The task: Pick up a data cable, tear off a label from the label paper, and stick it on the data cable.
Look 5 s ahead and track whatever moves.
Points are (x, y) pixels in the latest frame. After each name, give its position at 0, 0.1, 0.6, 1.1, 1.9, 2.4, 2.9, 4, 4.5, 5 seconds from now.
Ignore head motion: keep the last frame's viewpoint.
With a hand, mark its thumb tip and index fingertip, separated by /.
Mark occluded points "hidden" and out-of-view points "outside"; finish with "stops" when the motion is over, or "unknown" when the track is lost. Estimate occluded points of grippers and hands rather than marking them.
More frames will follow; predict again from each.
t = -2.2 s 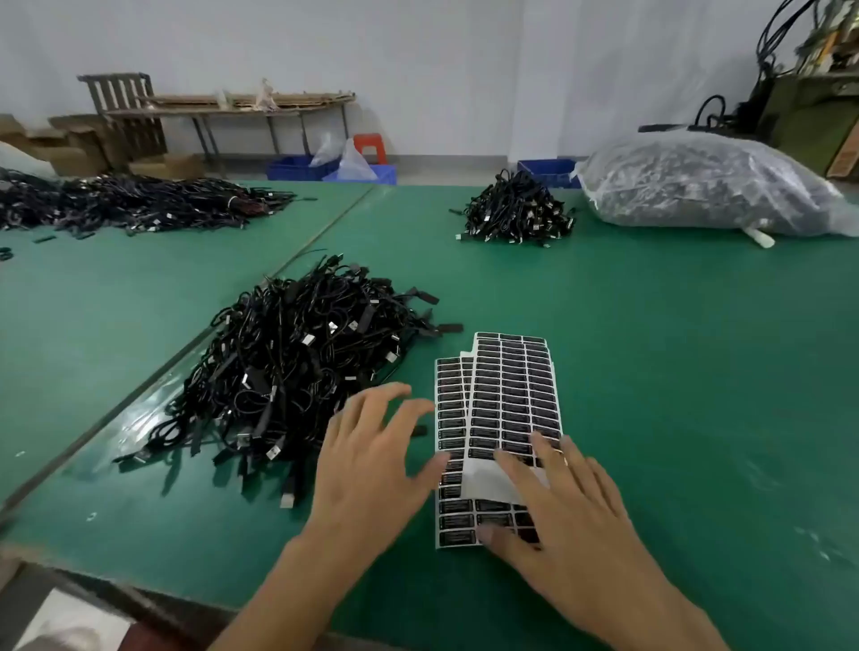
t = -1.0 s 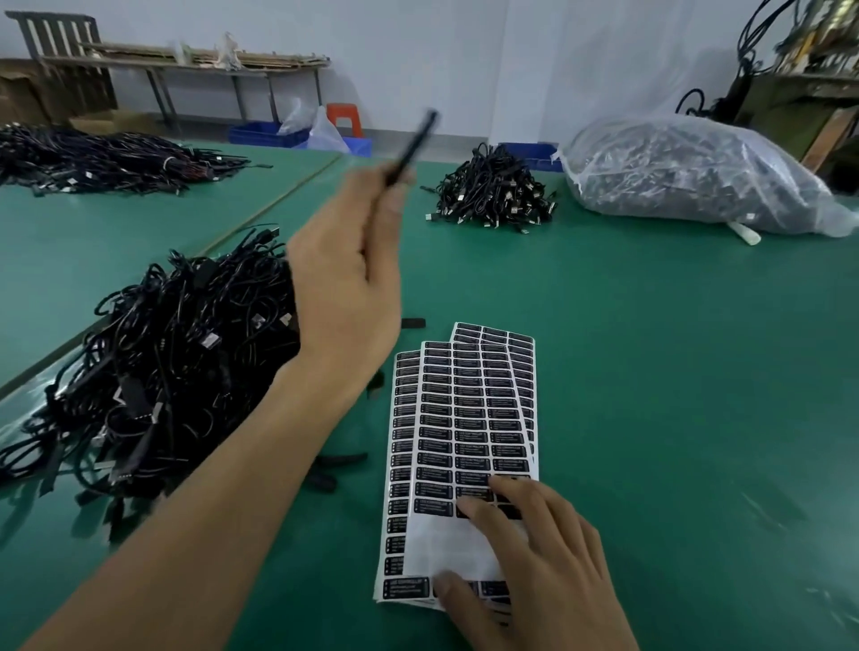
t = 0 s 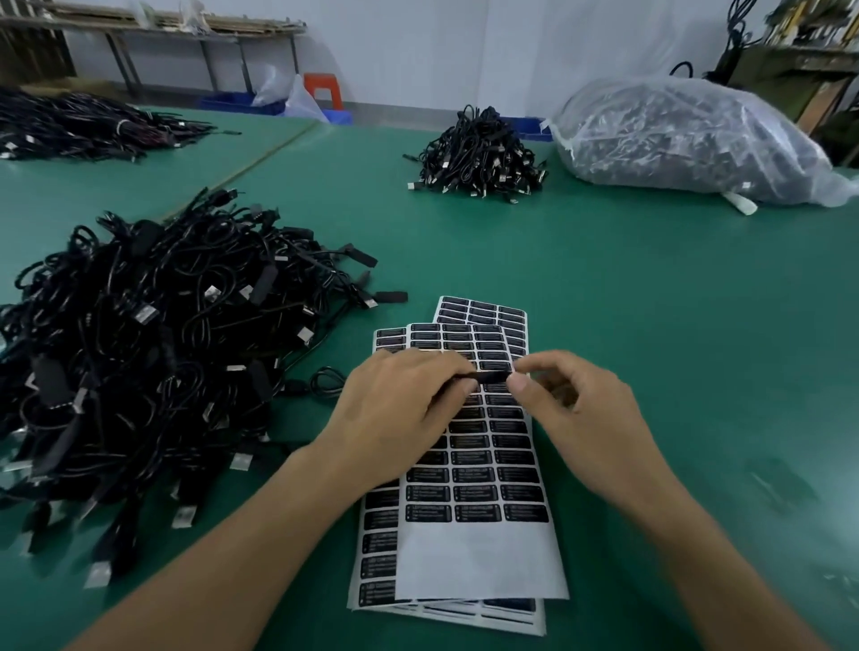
black USB data cable: (336, 383) (335, 385) (327, 374) (354, 410) (359, 412) (354, 411) (356, 413) (350, 410) (354, 421) (356, 422)
partly used label sheet: (476, 459) (476, 459) (468, 416) (465, 382) (460, 369) (472, 398) (475, 418) stops
small black label sticker: (526, 513) (526, 513) (526, 513) (526, 513) (504, 419) (480, 401) (502, 406) (536, 360) (525, 382) (516, 356)
left hand: (472, 375)/(472, 378) (464, 370)/(459, 382) (448, 331)/(437, 344) (494, 410)/(477, 392) (520, 419)/(475, 408) (477, 398)/(442, 396) (504, 399)/(462, 403) (473, 340)/(467, 377) (471, 367)/(514, 370) (494, 355)/(506, 375)
right hand: (505, 376)/(509, 377) (493, 427)/(516, 377) (497, 438)/(512, 443) (518, 420)/(514, 445) (514, 413)/(501, 442) (521, 437)/(526, 465) (512, 379)/(513, 440) (552, 370)/(549, 387) (521, 397)/(533, 402) (517, 379)/(533, 363)

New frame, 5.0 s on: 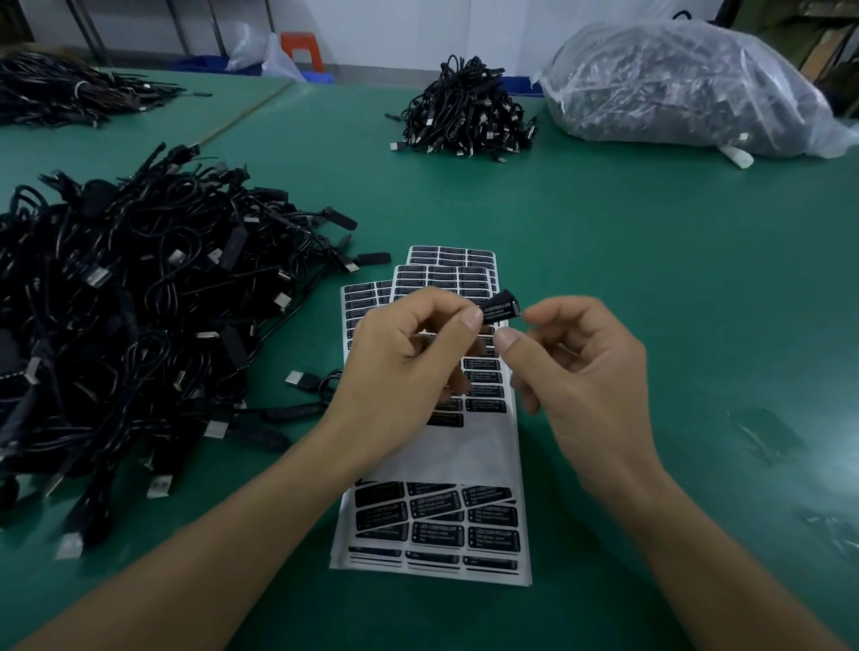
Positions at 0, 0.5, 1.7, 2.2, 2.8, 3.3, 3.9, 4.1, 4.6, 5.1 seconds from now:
small black label sticker: (499, 311) (527, 307) (508, 319) (500, 332) stops
left hand: (476, 310)/(488, 330) (496, 340)/(494, 311) (477, 347)/(499, 362) (486, 360)/(506, 369) (487, 363)/(504, 373) (483, 351)/(500, 372) (484, 347)/(500, 364) (484, 349)/(500, 362) stops
right hand: (499, 333)/(517, 317) (518, 314)/(519, 331) (509, 324)/(504, 337) (506, 336)/(501, 353) (503, 338)/(501, 355) (498, 341)/(496, 352) (501, 337)/(501, 352) stops

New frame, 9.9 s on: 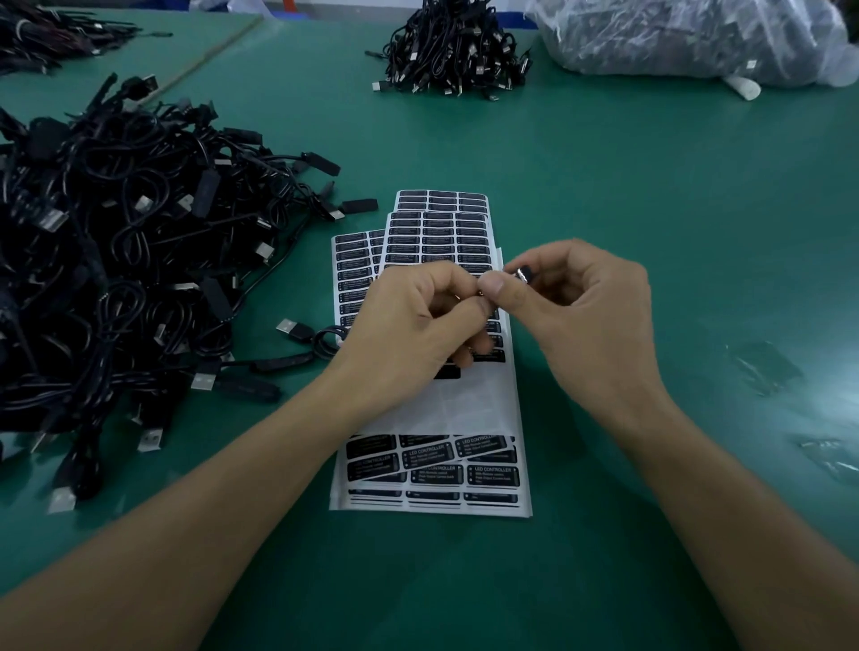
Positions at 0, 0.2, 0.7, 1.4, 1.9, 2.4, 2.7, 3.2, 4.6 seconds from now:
black USB data cable: (329, 342) (319, 333) (404, 274) (597, 271) (625, 267) stops
black USB data cable: hidden hidden hidden hidden (272, 167) (296, 151) (291, 153) (579, 188) (447, 262)
partly used label sheet: (443, 321) (443, 321) (443, 321) (443, 321) (443, 321) (443, 321) (443, 321) (440, 327) (468, 279)
small black label sticker: (510, 275) (490, 235) (402, 58) (576, 158) (634, 219) stops
left hand: (484, 301)/(486, 321) (491, 288)/(481, 313) (414, 117)/(414, 105) (361, 188)/(370, 195) (249, 198)/(261, 177) outside (419, 191)/(434, 178) (552, 161)/(583, 106) (484, 341)/(437, 308)
right hand: (481, 273)/(502, 272) (486, 266)/(500, 283) (399, 346)/(404, 278) (598, 222)/(579, 246) (598, 267)/(607, 241) (592, 261)/(591, 239) (579, 265)/(580, 241) (463, 298)/(457, 322) (484, 327)/(496, 298)

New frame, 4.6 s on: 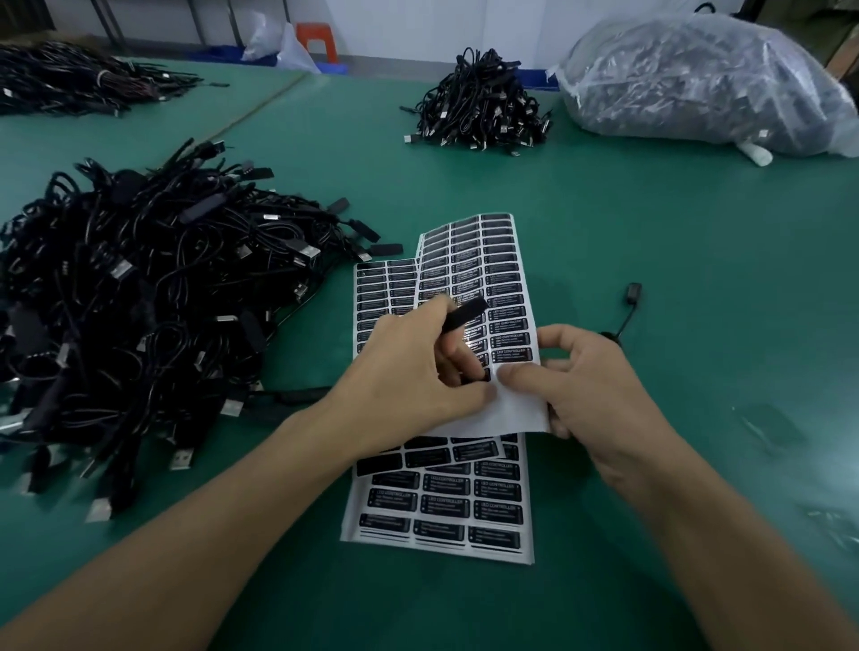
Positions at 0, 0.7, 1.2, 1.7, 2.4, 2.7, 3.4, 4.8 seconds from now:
black USB data cable: (464, 313) (461, 314) (445, 305) (423, 286) (382, 441) (375, 437) (418, 464) (421, 469)
partly used label sheet: (483, 329) (477, 339) (475, 337) (465, 352) stops
small black label sticker: (474, 376) (472, 366) (470, 363) (479, 358) (483, 355) (509, 318) (513, 311) (502, 323)
left hand: (495, 388)/(453, 355) (474, 377)/(443, 357) (459, 367)/(426, 346) (460, 352)/(410, 330) (472, 339)/(432, 337) (430, 296)/(456, 330) (497, 360)/(506, 348) (495, 363)/(505, 340)
right hand: (496, 374)/(508, 347) (488, 367)/(503, 341) (498, 369)/(519, 336) (465, 372)/(497, 365) (483, 358)/(488, 369) (503, 323)/(510, 332) (521, 320)/(511, 318) (502, 330)/(505, 329)

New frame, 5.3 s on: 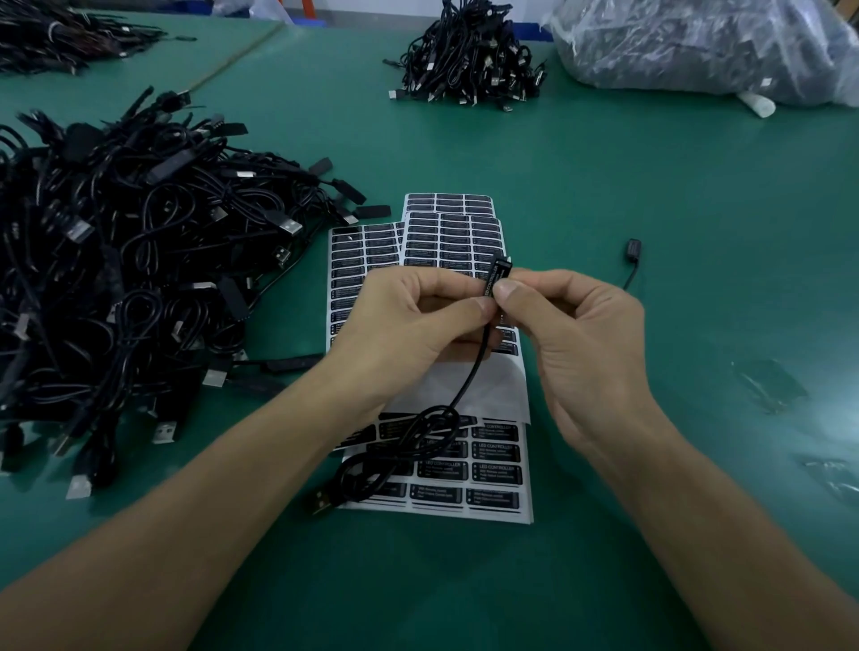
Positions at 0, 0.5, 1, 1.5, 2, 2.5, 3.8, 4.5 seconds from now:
black USB data cable: (420, 435) (421, 438) (419, 438) (411, 455) (452, 386) (616, 302) (593, 307) (593, 307)
black USB data cable: hidden hidden hidden hidden hidden hidden (413, 255) (467, 251)
full sheet of black labels: (346, 289) (346, 289) (346, 289) (346, 289) (370, 347) (354, 395) stops
small black label sticker: (497, 276) (496, 277) (495, 276) (499, 286) (393, 233) (672, 187) hidden hidden
left hand: (486, 307)/(496, 301) (490, 310)/(499, 302) (489, 310)/(496, 304) (508, 309)/(495, 325) (388, 201)/(402, 229) (317, 212)/(318, 211) (443, 225)/(484, 188) (449, 264)/(444, 291)
right hand: (494, 288)/(498, 286) (496, 288)/(501, 288) (495, 290)/(530, 270) (515, 259)/(490, 298) (432, 323)/(427, 332) (650, 251)/(638, 251) (517, 288)/(532, 232) (582, 234)/(577, 212)

